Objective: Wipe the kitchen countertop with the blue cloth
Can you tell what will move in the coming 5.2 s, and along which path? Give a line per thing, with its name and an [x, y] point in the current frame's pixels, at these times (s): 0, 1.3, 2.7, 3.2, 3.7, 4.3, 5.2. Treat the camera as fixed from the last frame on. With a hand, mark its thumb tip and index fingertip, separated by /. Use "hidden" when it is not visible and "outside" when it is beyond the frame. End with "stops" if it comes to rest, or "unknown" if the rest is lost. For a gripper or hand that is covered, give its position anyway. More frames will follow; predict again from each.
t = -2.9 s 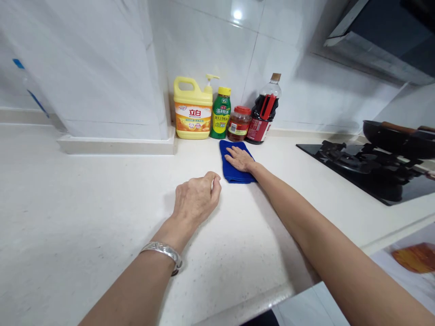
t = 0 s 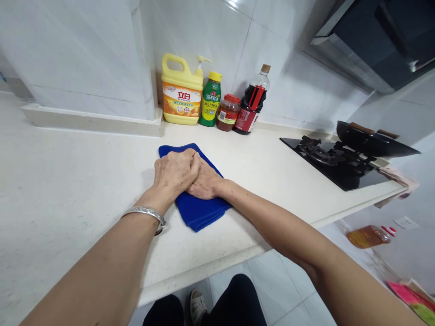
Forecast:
blue cloth: [194, 187] [247, 161] [254, 215] [201, 200] [191, 160] [222, 159] [249, 198]
left hand: [196, 156]/[192, 159] [198, 162]/[198, 164] [208, 167]/[206, 169] [211, 162]/[207, 166] [208, 166]/[207, 161] [194, 162]/[194, 160] [90, 171]/[93, 172]
right hand: [173, 185]/[169, 167] [233, 153]/[234, 147] [233, 203]/[233, 182] [174, 196]/[167, 184] [175, 160]/[175, 147] [209, 150]/[213, 143] [232, 189]/[233, 173]

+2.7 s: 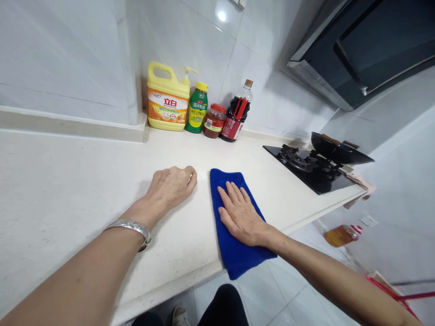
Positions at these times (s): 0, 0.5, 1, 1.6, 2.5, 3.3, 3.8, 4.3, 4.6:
blue cloth: [239, 222] [185, 208] [176, 168] [208, 166] [234, 205] [166, 215] [175, 174] [193, 169] [213, 181]
left hand: [193, 175]/[191, 177] [196, 170]/[192, 173] [193, 174]/[192, 168] [178, 170]/[180, 168] [59, 180]/[63, 181] [0, 189]/[18, 183] outside/[13, 183] outside/[8, 183] outside/[9, 182]
right hand: [218, 211]/[219, 189] [156, 206]/[149, 193] [160, 168]/[160, 154] [195, 158]/[199, 151] [217, 197]/[219, 180] [131, 211]/[138, 183] [153, 166]/[159, 154] [176, 160]/[183, 152] [196, 173]/[199, 162]

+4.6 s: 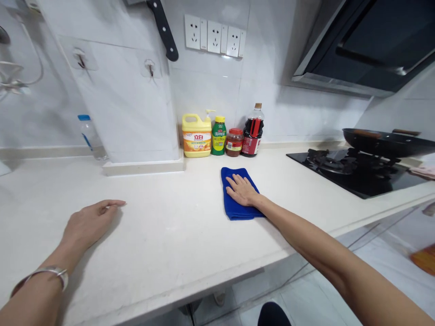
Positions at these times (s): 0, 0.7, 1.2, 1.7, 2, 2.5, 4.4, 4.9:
blue cloth: [241, 193] [287, 201] [273, 178] [245, 174] [233, 176] [221, 189] [306, 187] [276, 174]
left hand: [115, 205]/[121, 205] [113, 202]/[116, 207] [121, 207]/[119, 205] stops
right hand: [225, 188]/[227, 178] [270, 194]/[266, 184] [261, 171]/[265, 167] [235, 168]/[241, 164] [221, 172]/[225, 165] [206, 186]/[207, 176] [293, 180]/[291, 174] [265, 167]/[268, 164]

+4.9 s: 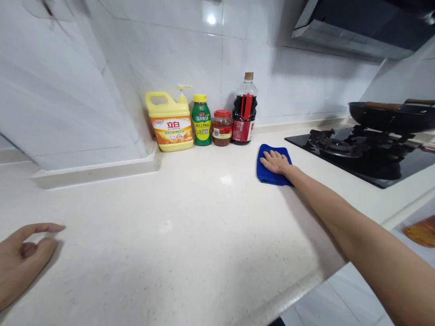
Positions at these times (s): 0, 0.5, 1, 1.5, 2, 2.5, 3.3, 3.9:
blue cloth: [274, 165] [222, 173] [214, 195] [204, 241] [261, 267] [296, 201] [249, 171] [197, 184]
right hand: [259, 158]/[263, 153] [207, 169]/[210, 159] [194, 195]/[195, 179] [177, 249]/[172, 218] [238, 276]/[218, 237] [277, 194]/[269, 180] [232, 164]/[239, 158] [175, 185]/[180, 171]

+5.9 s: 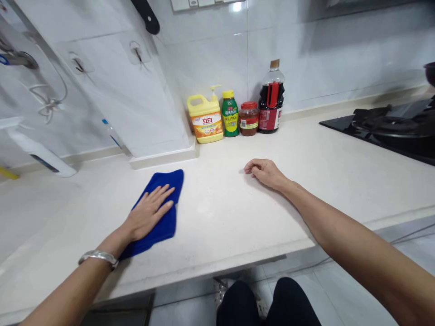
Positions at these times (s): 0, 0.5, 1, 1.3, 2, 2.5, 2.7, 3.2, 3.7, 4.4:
blue cloth: [154, 213] [147, 190] [168, 211] [181, 227] [204, 193] [172, 187] [146, 189] [99, 219] [28, 266] [103, 262]
left hand: [171, 203]/[173, 190] [164, 183]/[159, 175] [188, 202]/[180, 188] [203, 216]/[191, 197] [222, 189]/[216, 175] [188, 182]/[187, 172] [161, 182]/[161, 174] unknown
right hand: [253, 170]/[244, 172] [243, 175]/[236, 174] [243, 173]/[237, 173] [242, 173]/[236, 173] [244, 173]/[237, 173] [246, 173]/[238, 174] [245, 173]/[238, 174] [244, 174]/[238, 174] stops

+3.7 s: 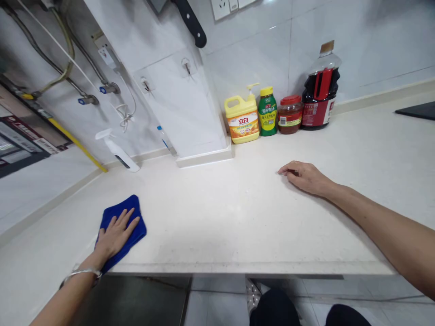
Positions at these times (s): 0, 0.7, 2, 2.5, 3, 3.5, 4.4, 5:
blue cloth: [119, 231] [164, 238] [246, 189] [220, 183] [169, 199] [160, 192] [166, 179] [161, 178]
left hand: [134, 219]/[133, 211] [181, 235]/[181, 213] [266, 187]/[260, 173] [236, 180]/[233, 170] [182, 191]/[181, 183] [173, 184]/[169, 178] [177, 174]/[176, 168] [172, 170]/[167, 168]

